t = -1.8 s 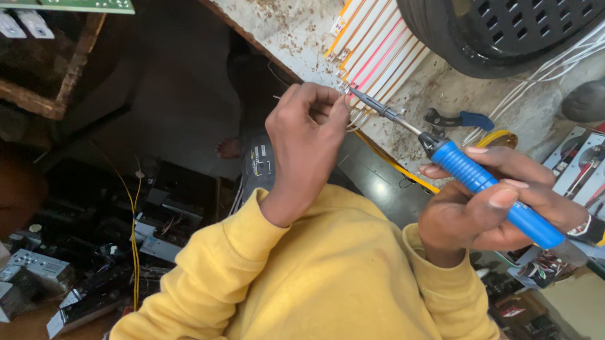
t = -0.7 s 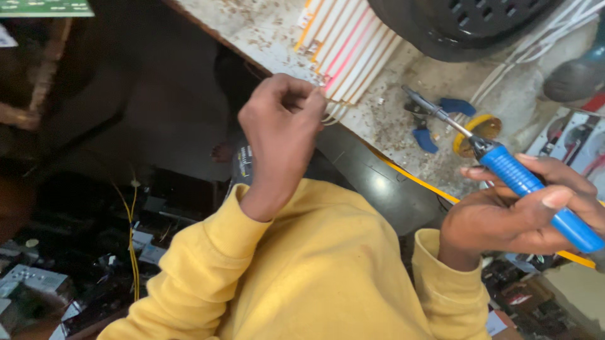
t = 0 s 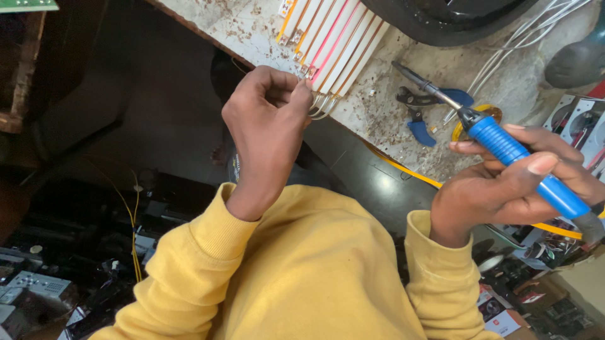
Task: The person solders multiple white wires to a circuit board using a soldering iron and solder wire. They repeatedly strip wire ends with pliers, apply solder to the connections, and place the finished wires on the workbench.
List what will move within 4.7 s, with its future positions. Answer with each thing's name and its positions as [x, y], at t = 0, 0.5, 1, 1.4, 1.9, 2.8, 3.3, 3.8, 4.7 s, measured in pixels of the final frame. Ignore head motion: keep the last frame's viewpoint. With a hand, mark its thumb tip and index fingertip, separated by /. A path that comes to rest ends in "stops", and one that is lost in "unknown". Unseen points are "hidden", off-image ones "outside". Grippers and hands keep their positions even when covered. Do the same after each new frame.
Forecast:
blue soldering iron: [492, 135] [491, 137] [476, 152] [465, 149] [451, 137] [424, 146] [404, 152] [441, 161] [447, 164]
left hand: [305, 81]/[299, 88] [302, 82]/[298, 87] [302, 80]/[294, 87] [304, 85]/[295, 87] [307, 81]/[302, 76] stops
right hand: [548, 158]/[566, 149] [548, 158]/[563, 151] [539, 180]/[532, 153] [538, 172]/[526, 152] [522, 160]/[508, 140] [476, 171]/[500, 162] [442, 184]/[479, 173] [492, 196]/[515, 182] [497, 203]/[517, 188]

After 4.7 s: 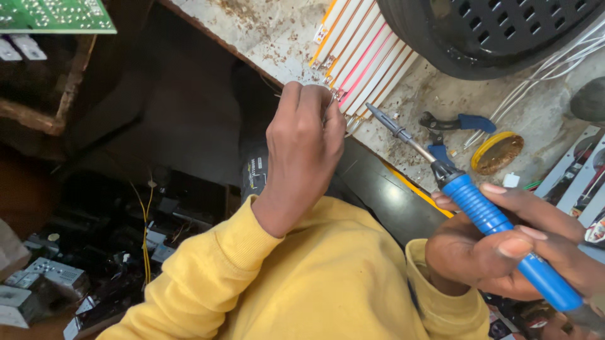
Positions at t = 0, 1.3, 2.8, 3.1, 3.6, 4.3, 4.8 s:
blue soldering iron: [467, 195] [493, 177] [445, 164] [440, 166] [517, 191] [510, 177] [508, 181]
short white wire: [333, 96] [269, 88] [256, 79] [256, 78] [271, 94] [287, 90] [287, 89]
right hand: [515, 239]/[536, 225] [555, 221]/[529, 190] [483, 192]/[499, 173] [488, 192]/[500, 170] [585, 229]/[576, 208] [567, 208]/[561, 195] [568, 210]/[560, 196]

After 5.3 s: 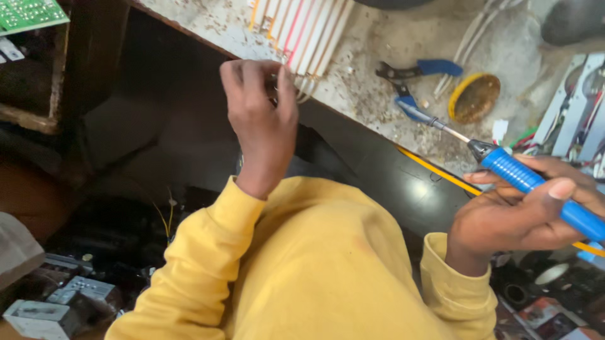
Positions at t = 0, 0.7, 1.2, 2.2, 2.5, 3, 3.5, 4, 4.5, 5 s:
blue soldering iron: [501, 163] [500, 224] [459, 193] [482, 218] stops
blue-handled wire stripper pliers: [408, 80] [408, 80] [408, 80] [408, 80] [463, 69] [541, 129] [549, 124] outside [601, 225] [603, 216]
short white wire: [275, 85] [365, 169] [365, 169] [365, 169] hidden hidden hidden hidden hidden hidden
short white wire: hidden hidden hidden hidden hidden hidden [490, 14] outside outside outside
left hand: [285, 70]/[274, 70] [309, 109]/[292, 103] [243, 109]/[234, 112] [278, 121]/[267, 117] [441, 66]/[452, 46] [436, 2]/outside outside/[504, 3] outside outside outside
right hand: [566, 184]/[556, 176] [536, 238]/[532, 232] [475, 198]/[472, 197] [490, 156]/[487, 152] [425, 106]/[448, 94] [589, 129]/outside outside outside outside outside

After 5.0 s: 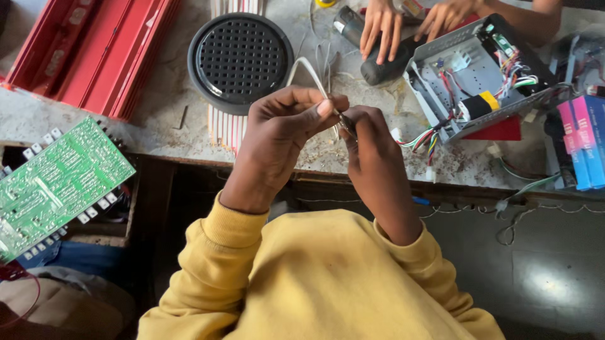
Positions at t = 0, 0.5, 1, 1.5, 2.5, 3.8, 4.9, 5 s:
blue-handled wire stripper pliers: [349, 127] [343, 128] [349, 131] [345, 134] [369, 124] [334, 121] [325, 140] [325, 141]
short white wire: [306, 64] [295, 75] [286, 79] [307, 124] [309, 111] [314, 113] [296, 131] [298, 134]
left hand: [321, 104]/[327, 101] [318, 103]/[322, 102] [303, 99]/[305, 104] [312, 137]/[304, 112] [307, 114]/[308, 116] [314, 123]/[314, 116] [304, 150]/[294, 140] [306, 149]/[295, 136]
right hand: [350, 136]/[348, 116] [333, 133]/[341, 125] [332, 127]/[337, 120] [336, 129]/[335, 123] [370, 103]/[364, 108] [334, 124]/[332, 107] [323, 138]/[310, 104] [328, 146]/[317, 118]

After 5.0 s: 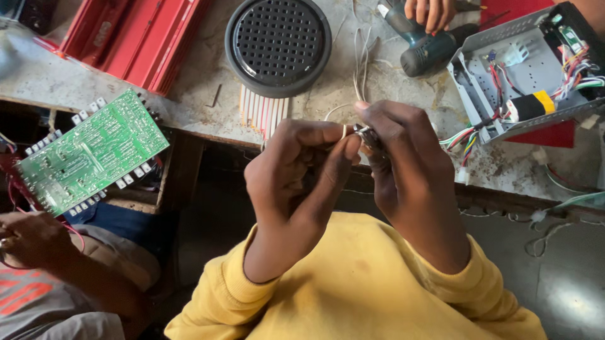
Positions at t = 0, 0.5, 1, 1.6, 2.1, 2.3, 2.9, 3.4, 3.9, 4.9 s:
blue soldering iron: [451, 202] [451, 202] [451, 202] [451, 202] [451, 202] [451, 202] [451, 202] [451, 202] [451, 202] [486, 229]
blue-handled wire stripper pliers: [370, 140] [358, 137] [333, 98] [306, 55] [306, 55] [306, 55] [306, 55] [306, 55] [306, 55] hidden
round yellow flux tin: [407, 115] [407, 115] [407, 115] [400, 122] [391, 119] [384, 123] [417, 118] [402, 126] [406, 119] [418, 139]
short white wire: [344, 129] [307, 125] [284, 122] [315, 142] [389, 114] [385, 112] [380, 113] [395, 122] [390, 119] [302, 180]
left hand: [349, 147]/[340, 131] [344, 126]/[316, 138] [274, 115]/[267, 116] [334, 132]/[329, 133] [387, 121]/[382, 124] [383, 119]/[381, 121] [379, 119]/[377, 123] [387, 126]/[391, 117] [387, 122]/[387, 117] [303, 184]/[298, 183]
right hand: [371, 145]/[367, 114] [350, 134]/[350, 126] [278, 60]/[282, 23] [384, 137]/[427, 113] [369, 143]/[427, 112] [367, 146]/[414, 118] [396, 131]/[443, 104] [390, 143]/[432, 123] [391, 141]/[435, 116] [512, 223]/[517, 230]

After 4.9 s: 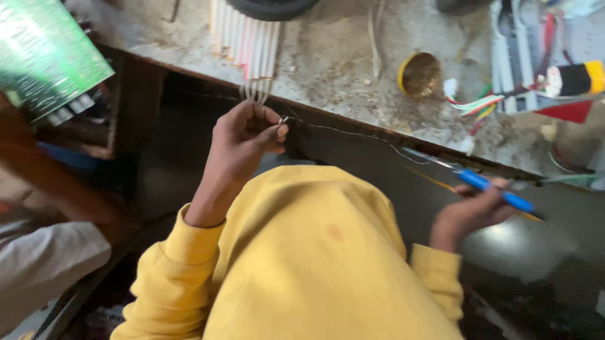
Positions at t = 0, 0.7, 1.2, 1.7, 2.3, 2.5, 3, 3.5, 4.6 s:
blue soldering iron: [475, 179] [376, 58] [382, 61] [361, 88] [359, 84] [353, 85] [329, 82] [311, 86] [354, 76]
short white wire: [283, 121] [249, 107] [235, 95] [220, 92] [220, 78] [219, 77] [215, 75] [214, 73] [220, 73]
left hand: [284, 126]/[277, 124] [252, 110]/[248, 109] [232, 101]/[229, 106] [219, 84]/[213, 86] [220, 82]/[217, 82] [219, 81]/[216, 83] [216, 78]/[214, 80] [216, 78]/[212, 80] [220, 75]/[217, 78]
right hand: [506, 177]/[507, 184] [404, 55]/[401, 53] [407, 55]/[397, 56] [349, 65]/[360, 64] [310, 60]/[320, 68] [305, 64]/[314, 52] [280, 61]/[297, 53] [252, 60]/[277, 47] [296, 52]/[324, 47]

